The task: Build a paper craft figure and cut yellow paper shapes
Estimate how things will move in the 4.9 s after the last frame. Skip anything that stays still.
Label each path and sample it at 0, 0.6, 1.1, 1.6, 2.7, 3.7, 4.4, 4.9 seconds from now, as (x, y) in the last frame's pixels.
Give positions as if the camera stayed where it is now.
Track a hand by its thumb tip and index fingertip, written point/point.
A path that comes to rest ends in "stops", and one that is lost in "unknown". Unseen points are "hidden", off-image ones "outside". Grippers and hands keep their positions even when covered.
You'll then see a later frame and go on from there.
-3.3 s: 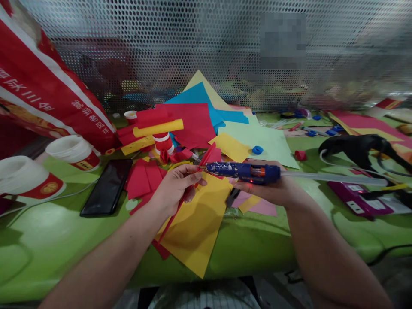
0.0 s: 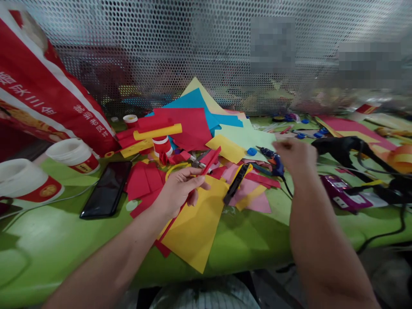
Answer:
thin rolled red paper stick: (190, 191) (199, 195) (201, 195) (213, 178) (205, 185) (122, 100) (133, 96) hidden
paper cup figure with red and yellow paper rolls: (160, 137) (160, 137) (160, 137) (160, 137) (160, 137) (158, 131) (173, 120) (190, 132)
left hand: (207, 178)/(204, 177) (215, 184)/(211, 187) (215, 183)/(210, 187) (213, 185)/(209, 186) (216, 188)/(208, 196) (116, 119)/(118, 120) (123, 122)/(124, 120) unknown
right hand: (268, 146)/(268, 153) (212, 185)/(211, 178) (212, 184)/(213, 181) (225, 168)/(224, 166) (225, 165)/(223, 168) (167, 127)/(174, 131) (172, 134)/(179, 124) (188, 151)/(197, 139)

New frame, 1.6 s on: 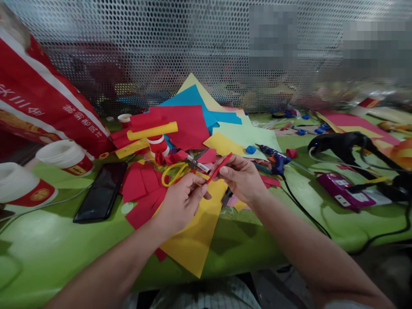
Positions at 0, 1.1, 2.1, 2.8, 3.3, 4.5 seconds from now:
thin rolled red paper stick: (209, 180) (201, 187) (113, 98) (124, 94) hidden (179, 140)
paper cup figure with red and yellow paper rolls: (154, 136) (154, 136) (154, 130) (168, 119) (186, 131) (193, 144)
left hand: (208, 187)/(205, 188) (212, 190)/(205, 198) (108, 119)/(110, 120) (116, 121)/(117, 119) unknown
right hand: (220, 169)/(221, 167) (221, 166)/(220, 169) (162, 126)/(170, 130) (167, 134)/(175, 122) (184, 151)/(193, 138) (184, 158)/(192, 139)

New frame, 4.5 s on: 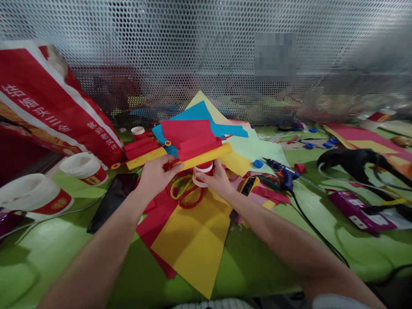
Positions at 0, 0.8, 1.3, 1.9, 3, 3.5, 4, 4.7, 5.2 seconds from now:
thin rolled red paper stick: (190, 154) (195, 159) (198, 159) (201, 159) (202, 158) (200, 156) stops
right hand: (195, 173)/(202, 153) (218, 151)/(213, 144) (215, 152)/(216, 148) (214, 157)/(217, 152) (215, 153)/(217, 146) (217, 151)/(216, 147) unknown

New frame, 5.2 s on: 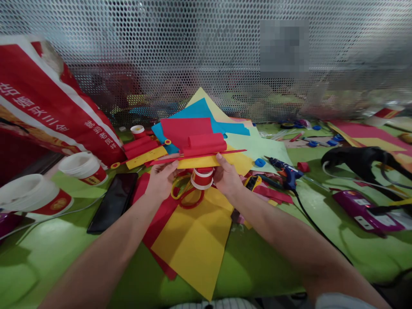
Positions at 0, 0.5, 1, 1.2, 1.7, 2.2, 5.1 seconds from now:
thin rolled red paper stick: (198, 156) (198, 155) (198, 155) (197, 155) (152, 146) (188, 162) (183, 206)
blue hot glue gun: (286, 170) (286, 170) (286, 170) (286, 170) (286, 170) (286, 170) (293, 163)
paper cup figure with red and yellow paper rolls: (203, 160) (203, 160) (202, 160) (202, 161) (198, 165) (205, 147) (208, 147)
left hand: (180, 163)/(176, 159) (176, 160)/(172, 160) (175, 160)/(169, 160) (173, 158)/(167, 160) (99, 131)/(97, 138) (193, 172)/(184, 175) (197, 180)/(194, 183)
right hand: (217, 152)/(216, 147) (216, 153)/(213, 147) (216, 153)/(215, 145) (218, 153)/(215, 145) (193, 177)/(196, 163) (209, 153)/(212, 151) (287, 163)/(287, 168)

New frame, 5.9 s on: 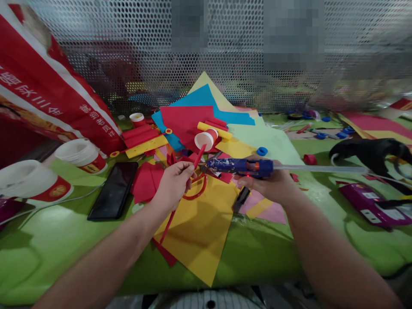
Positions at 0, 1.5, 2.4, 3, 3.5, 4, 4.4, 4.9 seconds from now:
thin rolled red paper stick: (182, 191) (185, 192) (188, 192) (190, 200) (193, 204) (198, 205) (214, 181) (216, 180)
blue hot glue gun: (243, 167) (250, 160) (312, 135) (309, 148) (307, 161) stops
left hand: (196, 168)/(195, 175) (198, 170)/(199, 177) (202, 171)/(201, 176) (209, 177)/(205, 183) (211, 181)/(209, 184) (215, 185)/(214, 189) (218, 187)/(219, 190) (217, 183)/(214, 195)
right hand: (234, 184)/(239, 172) (236, 172)/(246, 165) (294, 132)/(289, 141) unknown

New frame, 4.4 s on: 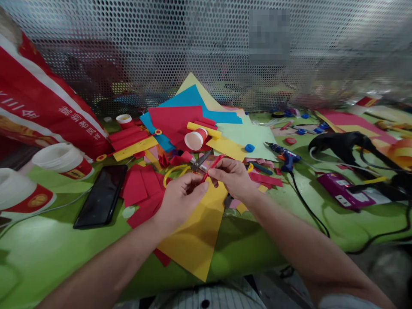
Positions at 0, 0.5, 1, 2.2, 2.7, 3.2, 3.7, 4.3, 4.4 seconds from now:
thin rolled red paper stick: (203, 179) (205, 178) (206, 177) (205, 177) (205, 178) (207, 179) (206, 179) (196, 189) (196, 190)
left hand: (207, 185)/(209, 187) (205, 181)/(204, 193) (206, 183)/(204, 192) (204, 181)/(200, 192) (205, 183)/(202, 193) (207, 184)/(204, 194) (205, 182)/(202, 193) (208, 185)/(207, 191) (208, 185)/(207, 191)
right hand: (207, 172)/(209, 176) (211, 170)/(212, 174) (214, 166)/(216, 173) (207, 169)/(211, 178) (203, 173)/(211, 184) (215, 160)/(221, 173) (218, 159)/(213, 173) (212, 166)/(211, 173) (205, 168)/(210, 177)

